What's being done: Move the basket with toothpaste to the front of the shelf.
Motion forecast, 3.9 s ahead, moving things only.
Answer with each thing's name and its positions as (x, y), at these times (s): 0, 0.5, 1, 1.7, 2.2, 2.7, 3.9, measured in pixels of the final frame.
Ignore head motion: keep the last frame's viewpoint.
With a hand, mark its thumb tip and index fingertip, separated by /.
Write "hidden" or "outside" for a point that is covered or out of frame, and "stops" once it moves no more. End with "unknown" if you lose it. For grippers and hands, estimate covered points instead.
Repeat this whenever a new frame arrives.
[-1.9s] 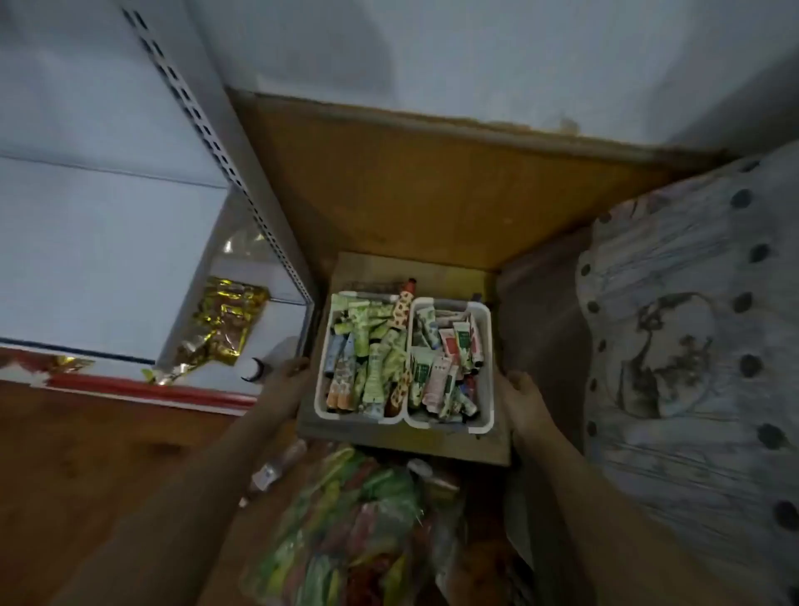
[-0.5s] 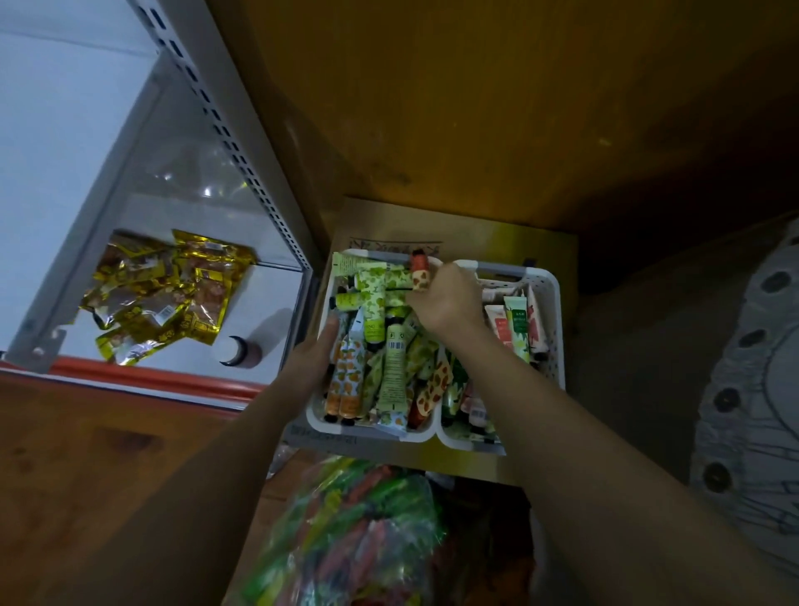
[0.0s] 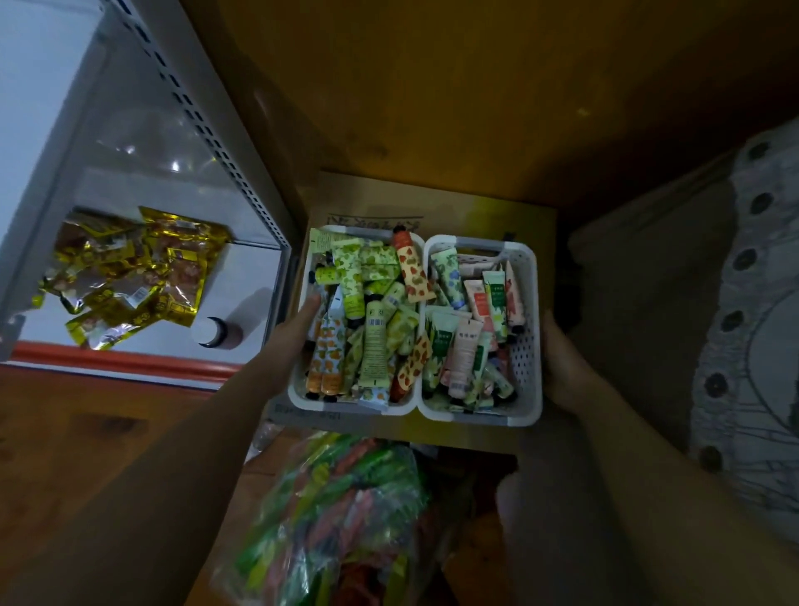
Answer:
white basket of mostly green and orange tubes: (361, 321) (363, 321) (301, 384) hidden hidden hidden hidden
white basket of pink and dark green tubes: (479, 330) (486, 331) (500, 402) hidden hidden hidden hidden
yellow-green tube with black cap: (375, 340) (375, 345) (324, 409) hidden hidden hidden hidden
green patterned tube with black cap: (351, 280) (347, 284) (266, 320) hidden hidden hidden hidden
left hand: (323, 292)/(339, 318) (324, 294)/(348, 314) (227, 347)/(281, 372) unknown
right hand: (535, 309)/(502, 333) (527, 311)/(491, 317) (584, 351)/(504, 372) unknown

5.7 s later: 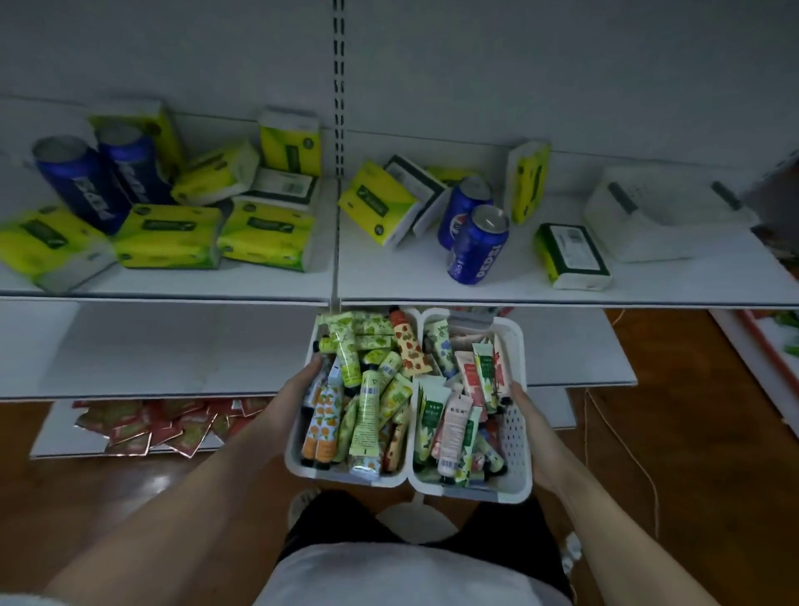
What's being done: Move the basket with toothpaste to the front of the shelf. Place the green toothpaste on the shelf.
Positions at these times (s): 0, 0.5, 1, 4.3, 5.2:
white basket of mostly green and orange tubes: (356, 396) (374, 420) (387, 437) (412, 482) (408, 481)
white basket of pink and dark green tubes: (469, 405) (468, 419) (467, 430) (451, 478) (450, 470)
yellow-green tube with black cap: (367, 414) (384, 439) (396, 459) (411, 496) (411, 496)
green patterned tube with black cap: (347, 351) (362, 385) (373, 410) (400, 469) (399, 473)

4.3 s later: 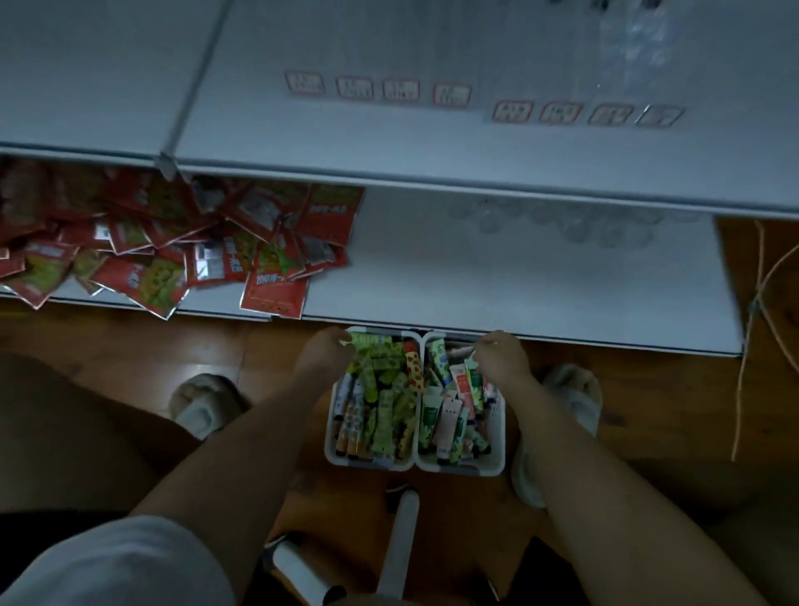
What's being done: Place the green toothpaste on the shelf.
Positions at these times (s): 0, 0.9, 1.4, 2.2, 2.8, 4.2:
yellow-green tube with black cap: (383, 422) (383, 422) (387, 401) (399, 328) (410, 247) outside
green patterned tube with black cap: (366, 372) (366, 380) (360, 366) (353, 332) (325, 250) (295, 81)
left hand: (352, 347)/(351, 342) (372, 363)/(356, 364) (358, 357)/(364, 352) (358, 313)/(363, 289) (333, 206)/(341, 193) (294, 40)/(301, 39)
right hand: (480, 348)/(481, 358) (389, 389)/(397, 396) (388, 371)/(399, 380) (391, 286)/(388, 287) (407, 218)/(374, 175) (447, 18)/(426, 56)

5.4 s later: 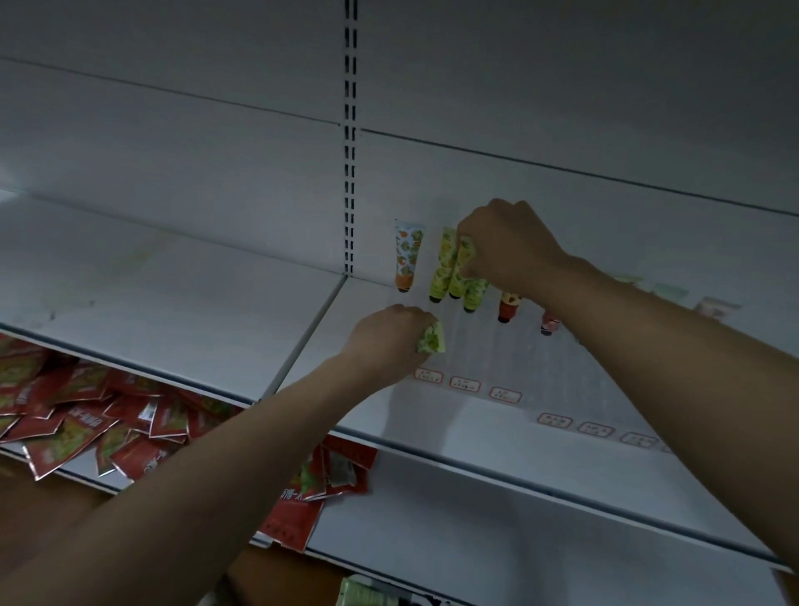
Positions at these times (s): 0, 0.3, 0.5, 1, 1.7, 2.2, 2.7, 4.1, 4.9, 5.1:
yellow-green tube with black cap: (461, 266) (459, 269) (459, 268) (492, 189) (504, 199) (495, 192) (465, 248) (458, 268) (458, 277) (460, 280)
green patterned tube with black cap: (431, 339) (429, 339) (428, 340) (441, 305) (458, 225) (454, 219) (446, 218) (442, 219) (442, 210) (443, 165)
left hand: (428, 342)/(434, 322) (422, 344)/(428, 325) (420, 344)/(426, 329) (431, 307)/(433, 299) (471, 237)/(459, 211) (463, 236)/(441, 228) (452, 231)/(431, 226) (443, 232)/(426, 228) (447, 232)/(430, 218) (465, 184)/(440, 160)
right hand: (467, 264)/(471, 251) (474, 250)/(468, 241) (478, 253)/(472, 242) (499, 183)/(509, 177) (509, 196)/(521, 193) (505, 180)/(508, 185) (467, 244)/(487, 244) (458, 265)/(468, 240) (452, 280)/(470, 255) (463, 204)/(468, 196)

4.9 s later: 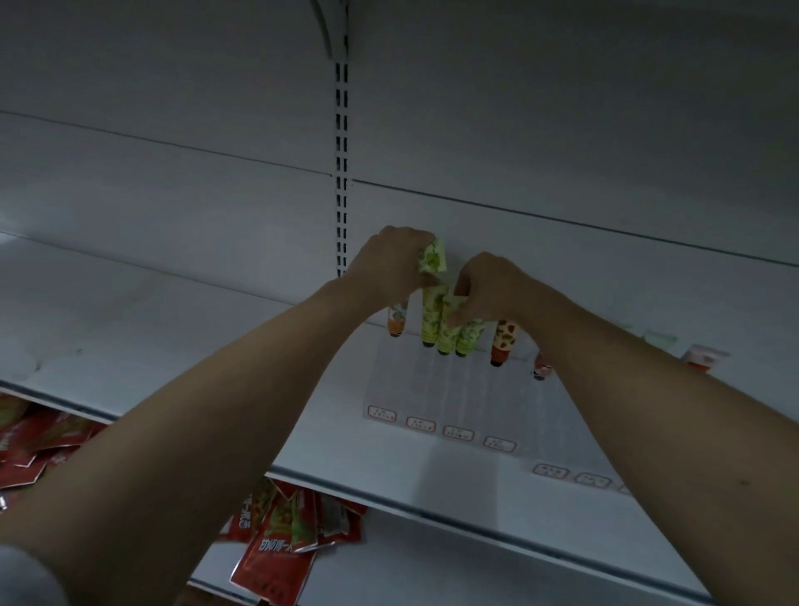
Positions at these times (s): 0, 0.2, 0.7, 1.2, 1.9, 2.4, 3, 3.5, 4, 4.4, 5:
green patterned tube with black cap: (432, 259) (432, 218) (492, 276) (528, 320) (494, 329) stops
left hand: (437, 280)/(420, 267) (453, 237)/(428, 212) (473, 320)/(474, 285) (460, 410)/(459, 371) (472, 425)/(479, 392) (472, 427)/(477, 397) stops
right hand: (444, 326)/(461, 299) (452, 256)/(458, 246) (516, 248)/(506, 244) (537, 302)/(535, 290) (513, 307)/(508, 308) (516, 324)/(507, 315) (514, 327)/(501, 321) (511, 338)/(511, 340) (505, 336)/(498, 323) (525, 323)/(504, 296) (507, 321)/(499, 305)

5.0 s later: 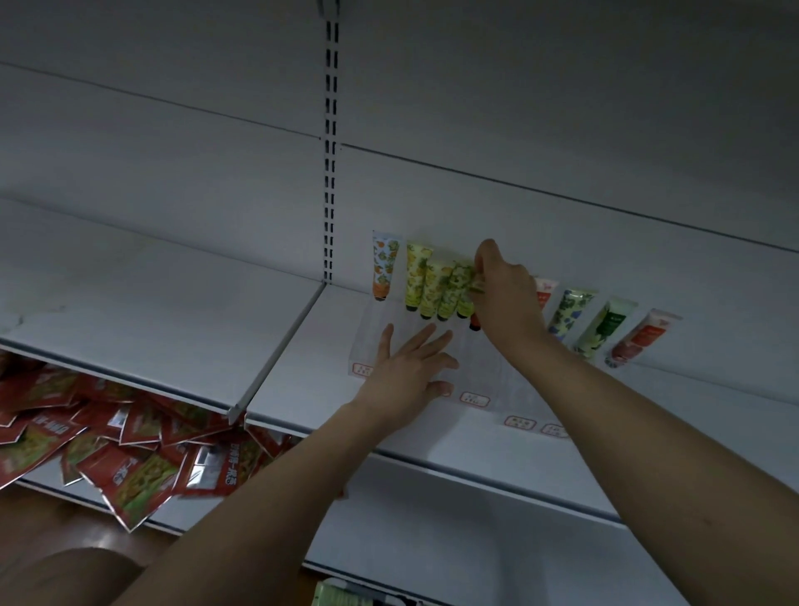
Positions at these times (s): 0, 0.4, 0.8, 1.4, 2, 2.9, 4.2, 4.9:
green patterned tube with black cap: (469, 294) (469, 295) (465, 292) (468, 296) (468, 296) (468, 296) outside (418, 600)
left hand: (450, 382)/(456, 359) (450, 382)/(456, 359) (450, 382)/(456, 361) (447, 382)/(457, 358) (414, 395)/(423, 375) (427, 579)/(426, 562) outside outside/(428, 590)
right hand: (485, 285)/(479, 270) (486, 302)/(470, 298) (476, 295)/(472, 287) (476, 270)/(491, 246) (481, 375)/(467, 352) (476, 567)/(468, 565) outside (458, 534)/(437, 519)

